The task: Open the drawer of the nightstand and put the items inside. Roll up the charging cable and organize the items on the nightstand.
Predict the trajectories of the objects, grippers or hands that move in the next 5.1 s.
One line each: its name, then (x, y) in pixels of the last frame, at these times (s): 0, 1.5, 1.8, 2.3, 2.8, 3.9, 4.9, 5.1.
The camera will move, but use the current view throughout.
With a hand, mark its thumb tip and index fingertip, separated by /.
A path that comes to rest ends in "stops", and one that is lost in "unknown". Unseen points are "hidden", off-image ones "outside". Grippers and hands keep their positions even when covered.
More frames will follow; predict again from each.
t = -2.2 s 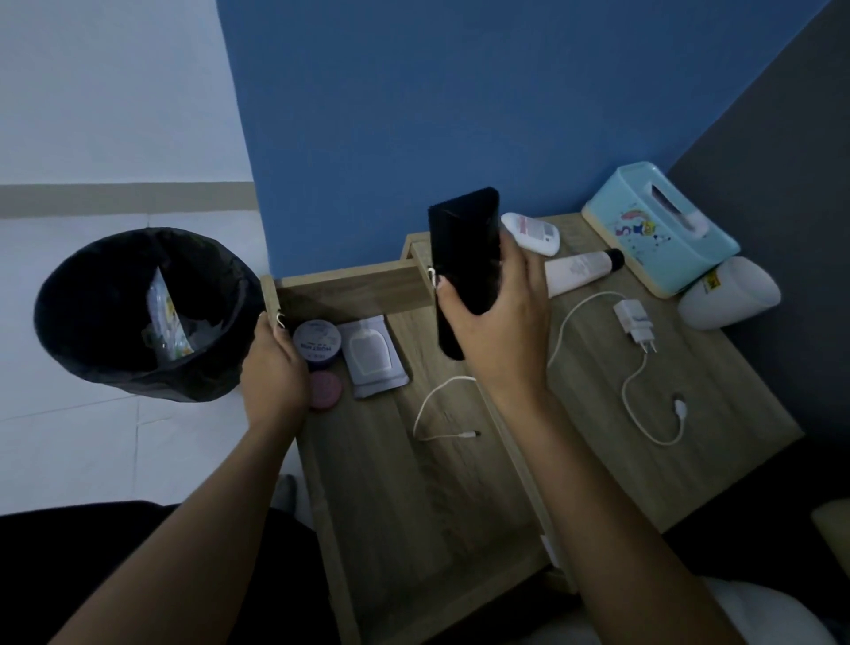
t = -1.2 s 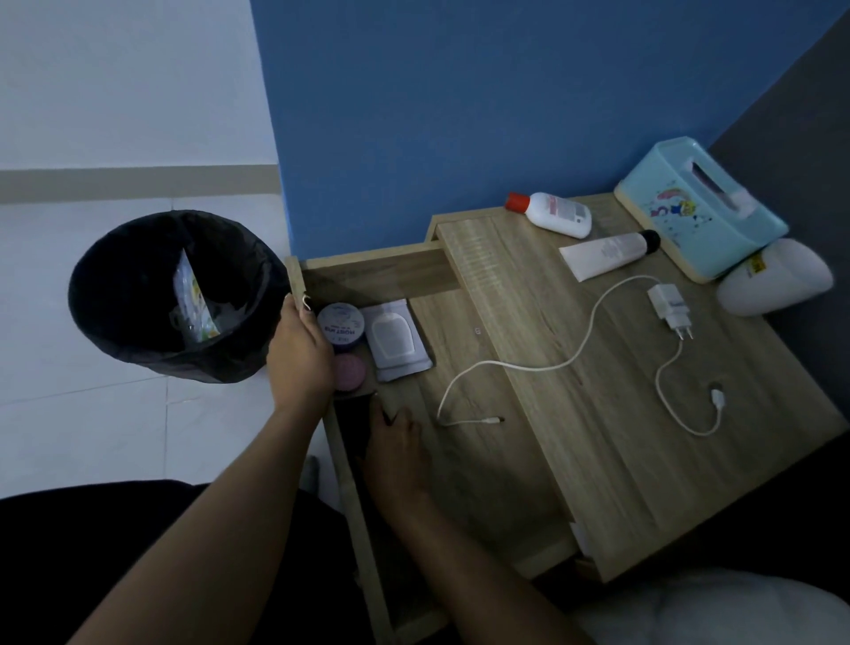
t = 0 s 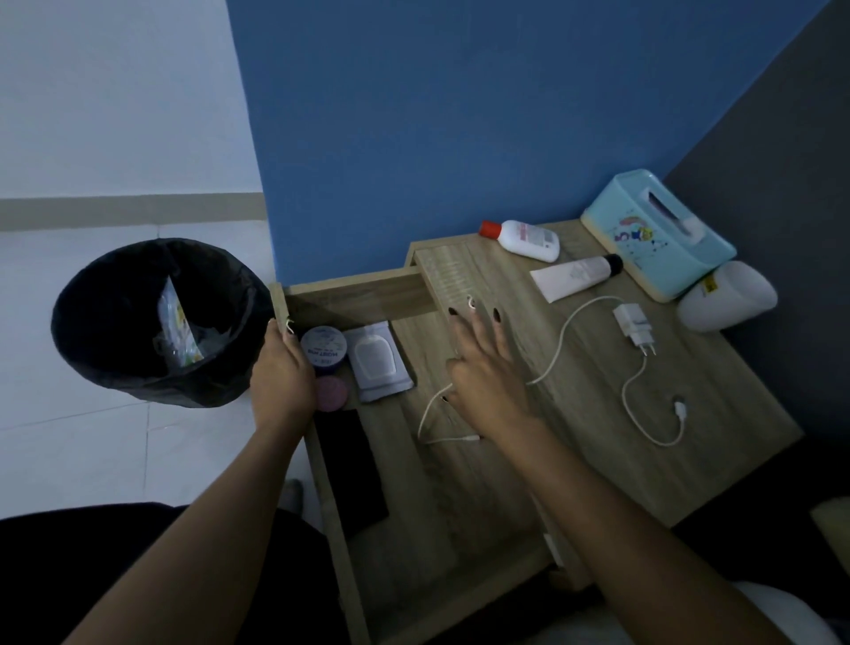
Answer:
wooden drawer: (414, 468) (415, 462) (418, 461) (428, 455) (451, 445) (497, 450) (505, 458) (493, 445)
white charging cable: (563, 332) (584, 305) stops
left hand: (286, 332)/(284, 324) (284, 325)/(284, 348) (298, 329)/(293, 361) (335, 344)/(331, 356) (387, 330)/(380, 345) (449, 319)/(438, 312) (466, 305)/(433, 327) (457, 320)/(438, 322)
right hand: (454, 385)/(460, 379) (566, 365)/(571, 346) (534, 361)/(544, 336) (510, 366)/(517, 349) (513, 373)/(510, 350) (510, 371)/(510, 346) (510, 374)/(509, 351) (508, 376)/(504, 354)

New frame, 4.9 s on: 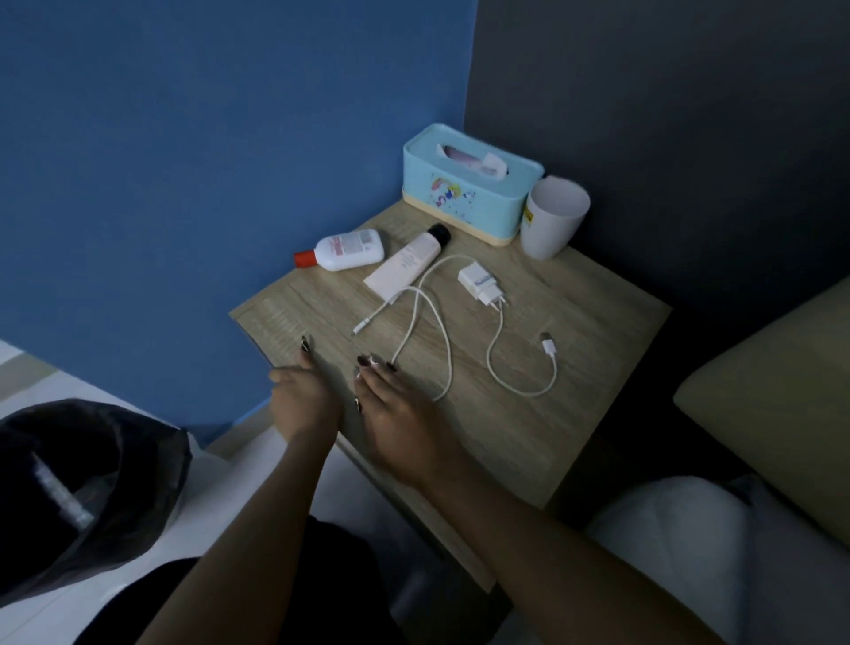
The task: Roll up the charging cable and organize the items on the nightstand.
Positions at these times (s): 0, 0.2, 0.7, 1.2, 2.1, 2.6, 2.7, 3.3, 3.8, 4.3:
white charging cable: (422, 293) (422, 293) (422, 293) (421, 284) (425, 188) (276, 151) outside hidden hidden outside
left hand: (301, 350)/(289, 381) (302, 367)/(294, 372) (368, 303)/(333, 295) (353, 298)/(326, 291) outside unknown
right hand: (368, 398)/(362, 374) (361, 404)/(353, 382) (530, 332)/(562, 342) (638, 193)/(636, 208) outside outside outside unknown

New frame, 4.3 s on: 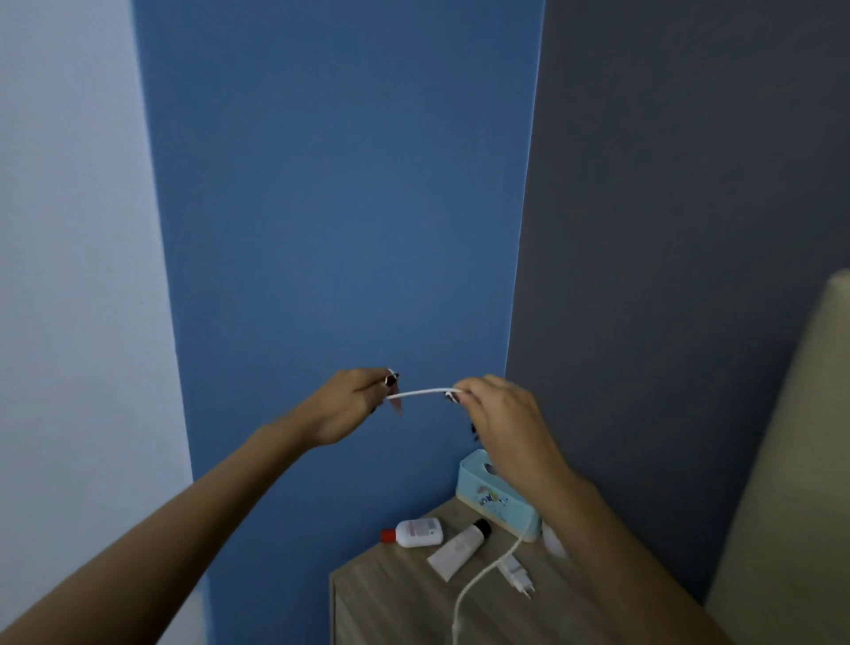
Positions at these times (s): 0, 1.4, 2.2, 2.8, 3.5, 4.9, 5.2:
white charging cable: (428, 392) (452, 384) (418, 317) (471, 410) (441, 377) (454, 382) (441, 378)
left hand: (392, 378)/(397, 404) (441, 384)/(426, 423) (435, 329)/(427, 351) (466, 376)/(448, 404) (426, 346)/(430, 378) (432, 361)/(433, 388) (421, 357)/(429, 387)
right hand: (460, 391)/(450, 395) (465, 376)/(454, 380) (401, 425)/(385, 427) (461, 382)/(444, 379) (444, 399)/(443, 426) (466, 387)/(466, 382) (445, 401)/(476, 386)

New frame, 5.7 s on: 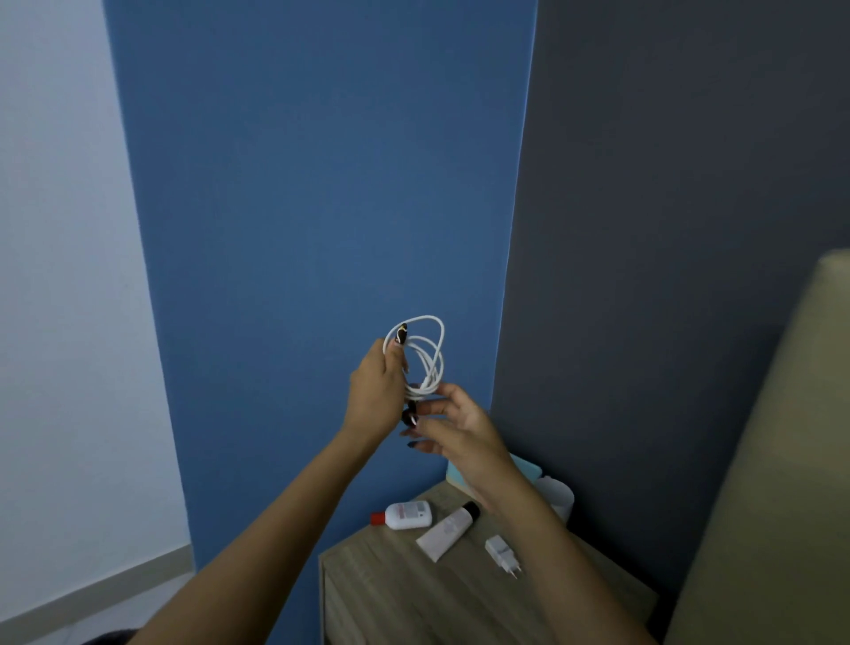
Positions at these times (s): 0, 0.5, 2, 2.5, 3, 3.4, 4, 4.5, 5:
white charging cable: (417, 356) (390, 350) (428, 378) (439, 392) (439, 385) (433, 386) (436, 392) (420, 397) (437, 413)
left hand: (396, 335)/(406, 366) (362, 327)/(375, 355) (414, 354)/(420, 384) (442, 385)/(441, 400) (432, 392)/(441, 392) (420, 387)/(430, 379) (416, 383)/(425, 393) (402, 384)/(415, 396) (421, 405)/(429, 417)
right hand: (411, 416)/(413, 392) (425, 428)/(418, 444) (446, 385)/(454, 370) (446, 387)/(443, 377) (456, 382)/(449, 401) (432, 405)/(442, 381) (443, 405)/(433, 411) (454, 446)/(451, 445) (459, 416)/(457, 388)

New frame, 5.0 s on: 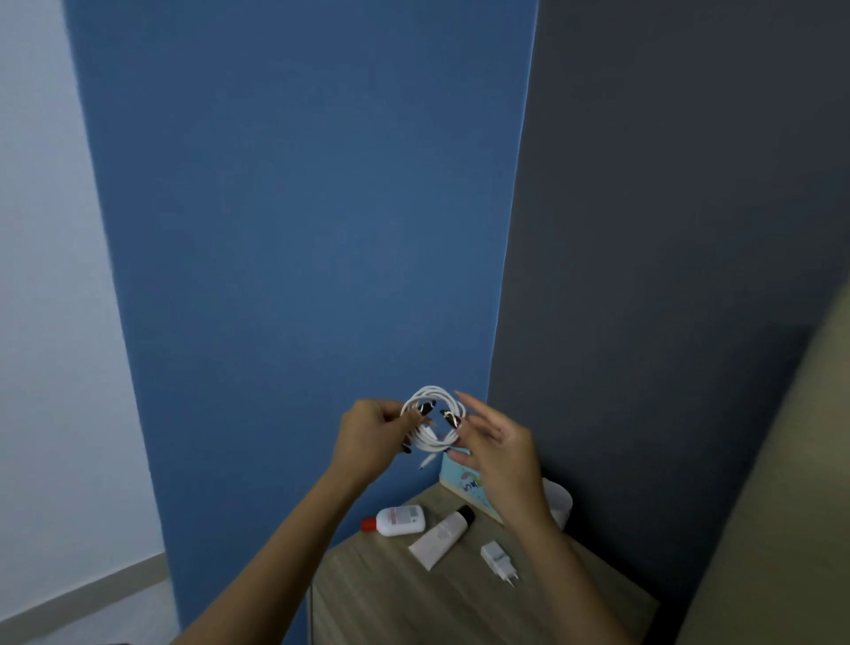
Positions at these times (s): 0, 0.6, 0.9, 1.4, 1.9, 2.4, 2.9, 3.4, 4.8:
white charging cable: (434, 419) (473, 448) (502, 456) (627, 522) (618, 533) (598, 585) (593, 580) (601, 589) (608, 596)
white charger plug: (498, 561) (498, 561) (498, 561) (519, 544) (539, 528) (566, 548) (562, 557) (569, 564) (569, 569)
left hand: (417, 410)/(425, 424) (446, 443)/(463, 440) (470, 437)/(481, 443) (528, 540)/(489, 520) (543, 538)/(532, 510) (575, 564)/(560, 530) (569, 577)/(554, 540) (574, 579)/(562, 546) (437, 562)/(431, 566)
right hand: (457, 423)/(455, 392) (491, 453)/(489, 433) (519, 464)/(515, 445) (649, 534)/(646, 519) (636, 545)/(643, 533) (617, 592)/(616, 584) (574, 577)/(613, 573) (587, 589)/(620, 585) (502, 600)/(509, 594)

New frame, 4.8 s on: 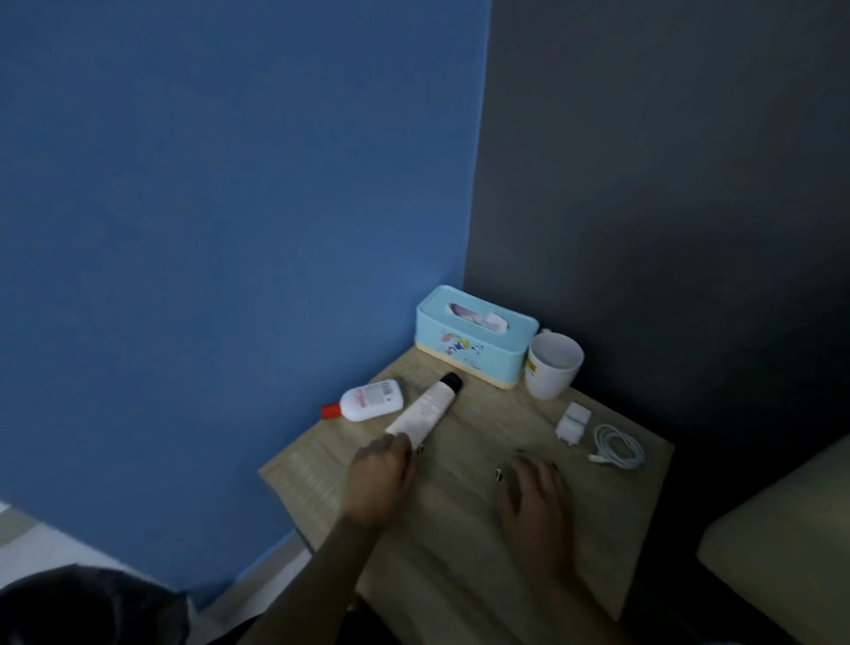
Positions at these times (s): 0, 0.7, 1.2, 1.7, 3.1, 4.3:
white bottle with red cap: (368, 402) (375, 400) (396, 395) (420, 387) (416, 362) (413, 358)
pale pink tube with black cap: (425, 411) (414, 421) (461, 390) (460, 390) (470, 372) (455, 358)
left hand: (418, 450)/(411, 453) (368, 419)/(365, 377) (404, 400)/(384, 367) (431, 390)/(398, 312) (435, 380)/(402, 353) (426, 383)/(399, 356)
right hand: (501, 480)/(507, 467) (432, 412)/(419, 386) (457, 414)/(463, 381) (439, 423)/(454, 393) (457, 401)/(469, 379) (442, 383)/(455, 373)

